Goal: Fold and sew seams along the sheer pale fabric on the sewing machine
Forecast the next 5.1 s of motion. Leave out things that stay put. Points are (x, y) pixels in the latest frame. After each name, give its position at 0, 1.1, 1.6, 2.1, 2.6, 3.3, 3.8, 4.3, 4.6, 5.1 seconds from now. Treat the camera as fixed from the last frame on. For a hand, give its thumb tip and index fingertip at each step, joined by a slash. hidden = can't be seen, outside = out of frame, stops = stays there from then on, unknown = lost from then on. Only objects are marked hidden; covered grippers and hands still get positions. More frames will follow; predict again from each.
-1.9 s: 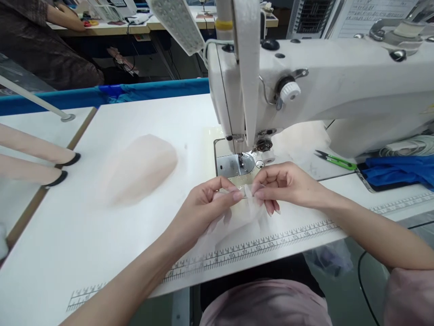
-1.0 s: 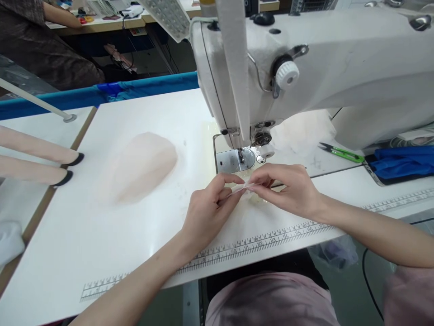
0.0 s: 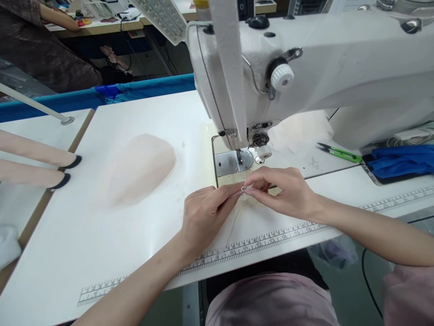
sheer pale fabric piece: (244, 195) (242, 201) (247, 206) (243, 204) (248, 188) (247, 183) stops
left hand: (239, 191)/(242, 187) (242, 198)/(250, 182) (241, 213)/(251, 210) (243, 192)/(239, 201) (242, 191)/(247, 182) (242, 187)/(244, 171) (243, 186)/(246, 170) (243, 186)/(246, 169) (243, 183)/(246, 167) (248, 210)/(242, 194)
right hand: (250, 192)/(244, 189) (253, 197)/(250, 199) (259, 222)/(260, 223) (246, 191)/(249, 195) (246, 170)/(247, 173) (250, 170)/(253, 169) (252, 167)/(252, 168) (252, 167)/(248, 164) (254, 166)/(248, 161) (257, 189)/(254, 184)

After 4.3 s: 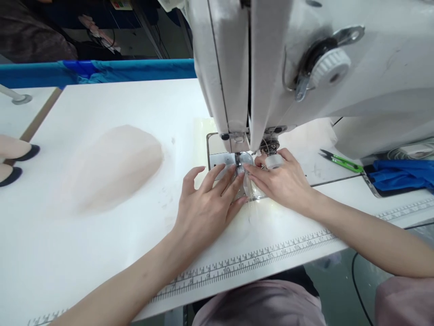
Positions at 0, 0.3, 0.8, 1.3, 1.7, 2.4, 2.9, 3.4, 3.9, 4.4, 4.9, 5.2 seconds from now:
sheer pale fabric piece: (247, 186) (247, 185) (247, 190) (244, 191) (243, 170) (245, 189) (242, 186) (239, 175) (239, 174) (239, 173) (238, 169) (239, 168)
left hand: (242, 194)/(246, 175) (241, 190)/(246, 172) (247, 222)/(241, 204) (223, 191)/(238, 194) (248, 176)/(231, 192) (242, 210)/(246, 203) (240, 202)/(244, 193) (237, 184)/(244, 175) (236, 200)/(247, 186) (234, 197)/(246, 183) (233, 188)/(246, 176) (233, 185)/(242, 173)
right hand: (253, 172)/(248, 168) (254, 171)/(247, 165) (258, 198)/(254, 192) (259, 193)/(256, 195) (256, 167)/(250, 170) (256, 194)/(259, 202) (255, 188)/(253, 194) (251, 174)/(246, 175) (253, 178)/(247, 180) (254, 177)/(245, 180) (254, 173)/(244, 174) (256, 170)/(246, 173)

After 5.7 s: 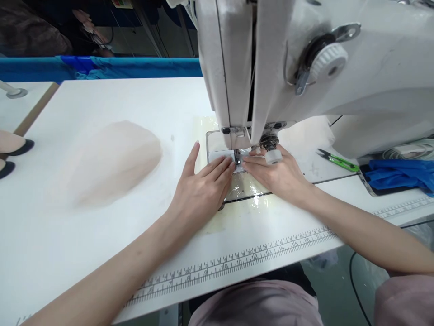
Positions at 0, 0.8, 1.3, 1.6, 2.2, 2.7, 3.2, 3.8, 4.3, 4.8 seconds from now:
sheer pale fabric piece: (237, 165) (234, 165) (240, 170) (245, 178) (246, 177) (244, 177) (239, 175) stops
left hand: (230, 177)/(240, 165) (225, 178)/(221, 177) (234, 188)/(241, 174) (245, 199)/(244, 170) (249, 200)/(244, 170) (248, 200)/(245, 170) (234, 195)/(243, 186) (235, 199)/(242, 184) (234, 196)/(240, 179) (233, 196)/(241, 183)

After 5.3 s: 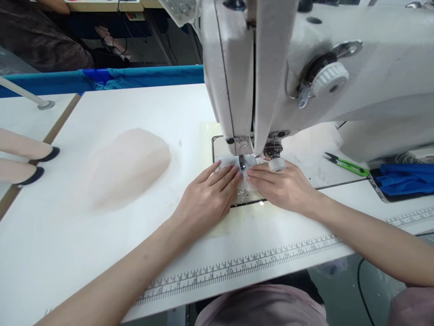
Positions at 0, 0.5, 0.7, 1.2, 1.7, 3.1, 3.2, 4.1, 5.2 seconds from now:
sheer pale fabric piece: (243, 173) (243, 175) (243, 175) (243, 170) (241, 169) (232, 195) (232, 197) (233, 193) (233, 204)
left hand: (238, 189)/(244, 175) (242, 205)/(247, 187) (241, 198)/(246, 181) (242, 193)/(245, 174) (244, 188)/(241, 165) (230, 182)/(226, 187) (228, 179)/(224, 186) (240, 204)/(241, 199) (236, 199)/(241, 200)
right hand: (257, 179)/(249, 182) (260, 187)/(248, 187) (261, 182)/(249, 182) (261, 176)/(249, 174) (262, 173)/(248, 169) (246, 214)/(250, 211) (250, 209)/(251, 212) (257, 204)/(258, 193) (252, 199)/(250, 197)

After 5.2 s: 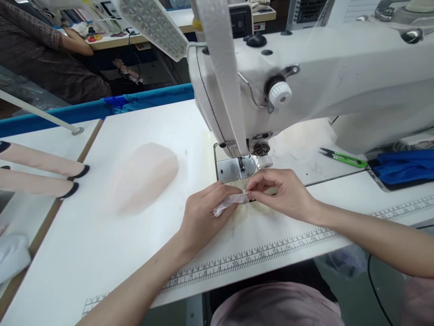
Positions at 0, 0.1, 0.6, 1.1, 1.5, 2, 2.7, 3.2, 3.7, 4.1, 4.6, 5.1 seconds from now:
sheer pale fabric piece: (233, 201) (232, 201) (232, 202) (232, 202) (232, 204) (232, 215) (247, 203) (249, 196) (248, 190) stops
left hand: (235, 197)/(240, 197) (235, 197)/(240, 198) (235, 197)/(239, 199) (236, 198)/(240, 198) (236, 198)/(241, 198) (244, 207)/(251, 201) (240, 198)/(246, 187) (244, 199)/(250, 186) (240, 190)/(247, 175) stops
right hand: (249, 195)/(248, 194) (249, 196)/(246, 192) (249, 198)/(245, 191) (250, 197)/(247, 195) (251, 197)/(245, 198) (257, 207)/(258, 215) (252, 181)/(251, 186) (260, 180)/(248, 178) (260, 179)/(250, 175) stops

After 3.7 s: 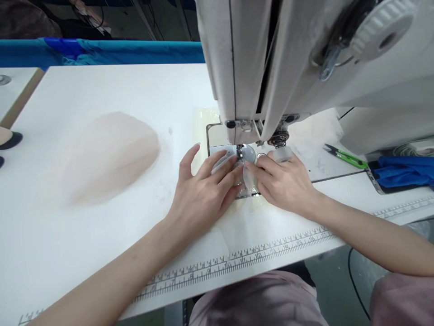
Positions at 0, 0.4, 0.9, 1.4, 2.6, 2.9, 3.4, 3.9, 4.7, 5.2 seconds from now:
sheer pale fabric piece: (246, 184) (246, 182) (246, 181) (246, 181) (238, 172) (241, 181) (239, 173) (239, 168) (237, 161) (236, 159)
left hand: (237, 183)/(247, 167) (237, 183)/(247, 168) (238, 183)/(248, 168) (239, 182)/(246, 166) (239, 173)/(242, 178) (239, 186)/(241, 187) (237, 199)/(249, 187) (235, 192)/(250, 179) (235, 190)/(250, 176) (235, 187)/(249, 174)
right hand: (261, 172)/(250, 166) (259, 171)/(249, 166) (259, 171)/(250, 166) (260, 170)/(250, 164) (251, 167)/(247, 168) (252, 179)/(250, 181) (254, 186)/(254, 189) (258, 174)/(252, 182) (259, 170)/(246, 170) (260, 169)/(246, 169)

